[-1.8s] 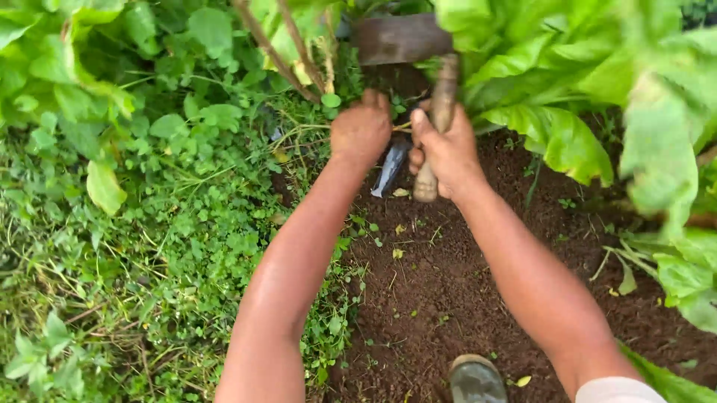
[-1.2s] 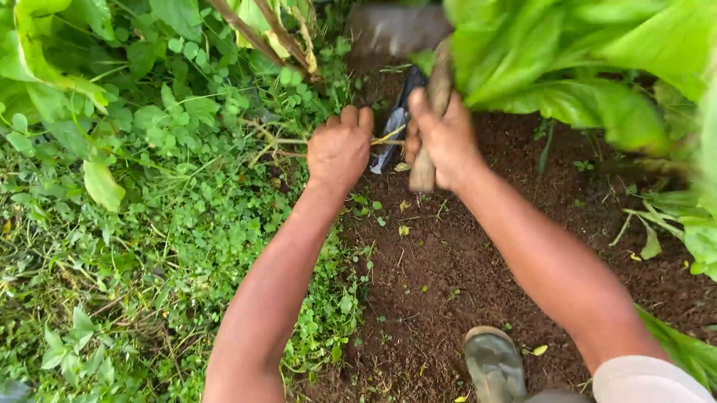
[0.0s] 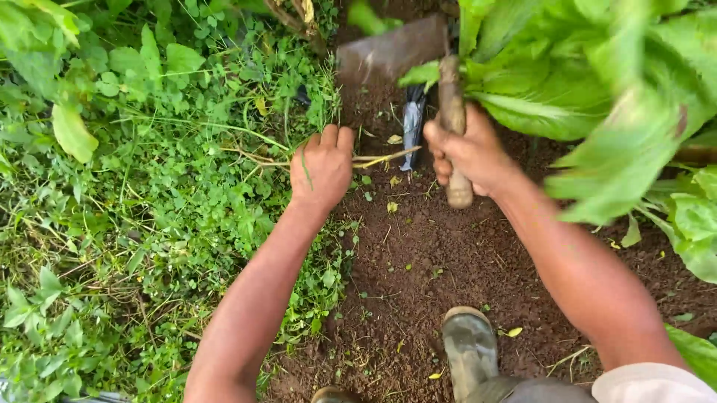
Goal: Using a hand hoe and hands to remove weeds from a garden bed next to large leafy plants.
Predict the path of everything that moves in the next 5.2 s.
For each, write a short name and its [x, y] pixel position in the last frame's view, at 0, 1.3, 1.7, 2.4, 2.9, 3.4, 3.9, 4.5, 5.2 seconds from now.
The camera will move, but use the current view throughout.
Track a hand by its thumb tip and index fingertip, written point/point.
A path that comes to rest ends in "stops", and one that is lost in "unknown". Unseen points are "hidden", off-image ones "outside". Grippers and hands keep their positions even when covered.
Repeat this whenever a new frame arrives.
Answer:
hand hoe with wooden handle: [450, 84] [553, 201] [554, 175] [486, 149] [466, 108] [450, 159] [465, 178] [426, 212] [412, 173]
bunch of weeds with dry stems: [291, 163] [344, 115] [352, 113] [302, 193] [293, 197] [317, 217] [314, 238] [320, 247] [303, 246]
left hand: [341, 143]/[343, 146] [395, 105]/[438, 61] [414, 107]/[417, 87] [349, 188]/[365, 170] [335, 186]/[349, 161] [356, 212]/[358, 204] [349, 232]/[351, 222] [354, 231]/[352, 222] [336, 228]/[335, 219]
right hand: [430, 120]/[437, 119] [496, 228]/[521, 224] [499, 218]/[524, 215] [459, 191]/[482, 181] [420, 154]/[445, 135] [411, 202]/[424, 192] [427, 220]/[441, 207] [413, 249]/[425, 232] [384, 215]/[399, 197]

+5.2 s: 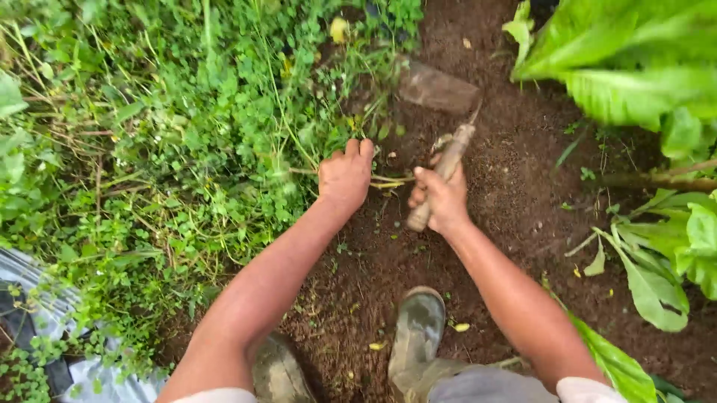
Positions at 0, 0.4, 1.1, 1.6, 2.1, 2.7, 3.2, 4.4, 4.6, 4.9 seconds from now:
hand hoe with wooden handle: [463, 134] [487, 138] [510, 103] [456, 124] [488, 115] [504, 123] [453, 144] [415, 162] [449, 136] [458, 128]
bunch of weeds with dry stems: [318, 170] [315, 170] [313, 174] [318, 179] [326, 173] [324, 170] [323, 185] [319, 212] [313, 213] [307, 222]
left hand: [357, 166]/[361, 157] [353, 164]/[357, 155] [355, 166]/[357, 160] [361, 169]/[361, 160] [364, 170]/[387, 139] [368, 168]/[378, 150] [366, 185]/[372, 174] [357, 211]/[360, 202] [349, 211]/[353, 202] [343, 217]/[346, 208]
right hand: [420, 164]/[437, 154] [442, 171]/[458, 161] [447, 144]/[468, 136] [427, 169]/[442, 155] [429, 163]/[447, 153] [441, 158]/[462, 149] [430, 181]/[449, 169] [413, 206]/[425, 189] [411, 184]/[428, 166] [408, 172]/[429, 156]

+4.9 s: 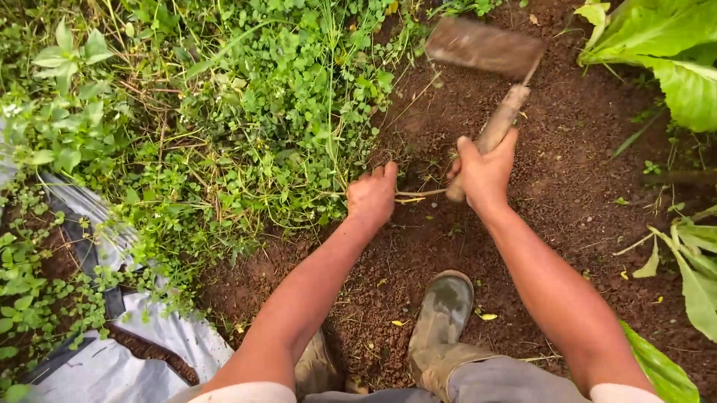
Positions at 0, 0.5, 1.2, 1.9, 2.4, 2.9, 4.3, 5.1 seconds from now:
hand hoe with wooden handle: [515, 98] [475, 85] [534, 75] [542, 67] [534, 76] [608, 16] [611, 14] [600, 44]
bunch of weeds with dry stems: [347, 193] [342, 196] [344, 199] [350, 155] [347, 158] [360, 148] outside [428, 10]
left hand: [383, 191]/[387, 182] [377, 188]/[381, 178] [374, 192]/[377, 178] [375, 166]/[385, 145] [380, 164]/[383, 141] [406, 158]/[405, 126] outside [478, 17]/outside
right hand: [457, 143]/[481, 128] [447, 137]/[467, 121] [468, 113]/[490, 109] [485, 100]/[507, 98] [481, 117]/[499, 117] [543, 49]/[562, 46] [549, 53]/[569, 49] [540, 86]/[575, 81]

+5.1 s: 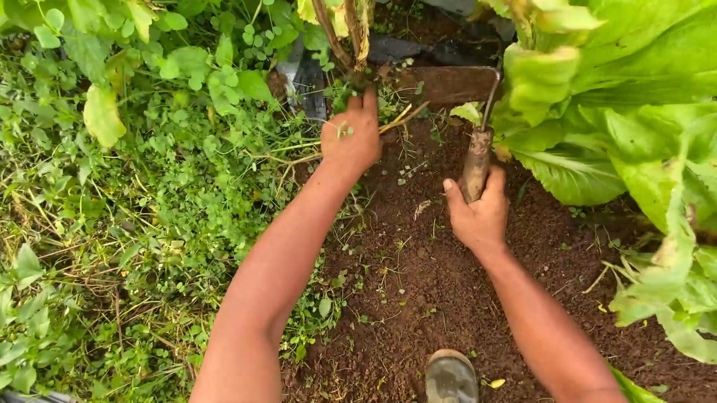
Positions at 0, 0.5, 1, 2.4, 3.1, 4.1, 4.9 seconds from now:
hand hoe with wooden handle: [481, 139] [487, 143] [484, 145] [504, 204] [458, 233] [415, 298] [415, 298]
bunch of weeds with dry stems: [325, 146] [323, 185] [353, 160] [382, 276] [358, 314] [343, 287] [396, 113]
left hand: [371, 137]/[368, 98] [336, 190]/[339, 188] [358, 172]/[365, 161] [361, 290]/[389, 265] [356, 330]/[359, 301] [370, 310]/[375, 280] [424, 121]/[462, 101]
right hand: [446, 184]/[473, 172] [450, 192]/[469, 173] [457, 194]/[474, 175] [476, 262]/[488, 241] [429, 295]/[441, 273] [516, 167]/[538, 166] [498, 136]/[532, 76]

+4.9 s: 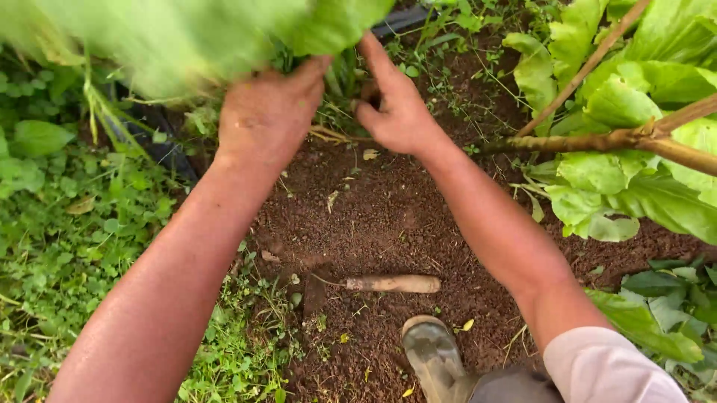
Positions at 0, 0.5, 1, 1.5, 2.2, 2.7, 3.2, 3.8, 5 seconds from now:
bunch of weeds with dry stems: [241, 121] [230, 110] [309, 121] [242, 90] [236, 92] [234, 98] [239, 92] [252, 89] [224, 91]
clump of small green weeds: hidden hidden hidden hidden hidden hidden [442, 69] [441, 71] [403, 62]
left hand: [276, 118]/[306, 82] [268, 116]/[313, 69] [289, 116]/[304, 106] [296, 94]/[319, 68] [284, 103]/[314, 79] [284, 100]/[318, 81] [300, 105]/[319, 87] [298, 110]/[321, 97] [282, 104]/[306, 96]
right hand: [362, 105]/[362, 34] [400, 115]/[420, 83] [407, 175]/[414, 171] [448, 127]/[452, 105] [420, 189]/[399, 184] [463, 134]/[469, 125] [460, 117]/[487, 98] [457, 97]/[461, 98] [406, 95]/[403, 83]

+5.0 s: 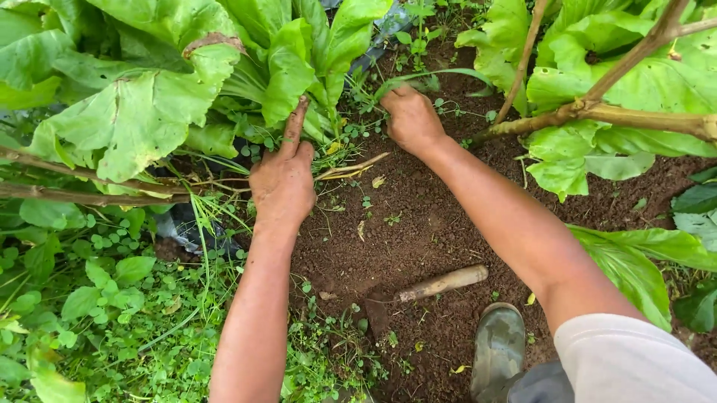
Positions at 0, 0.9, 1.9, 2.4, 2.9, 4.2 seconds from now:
bunch of weeds with dry stems: [249, 181] [245, 194] [250, 185] [249, 193] [254, 187] [332, 235]
clump of small green weeds: [379, 90] [359, 105] [388, 84] [392, 121] [386, 146] [368, 213]
left hand: [294, 172]/[310, 159] [294, 175]/[303, 172] [296, 177]/[313, 163] [295, 181]/[312, 174] [294, 186]/[319, 178] [376, 252]/[402, 257]
right hand: [392, 115]/[385, 107] [374, 121]/[353, 114] [427, 101]/[416, 97] [436, 127]/[429, 112] [449, 170]/[429, 170] [410, 241]/[396, 234]

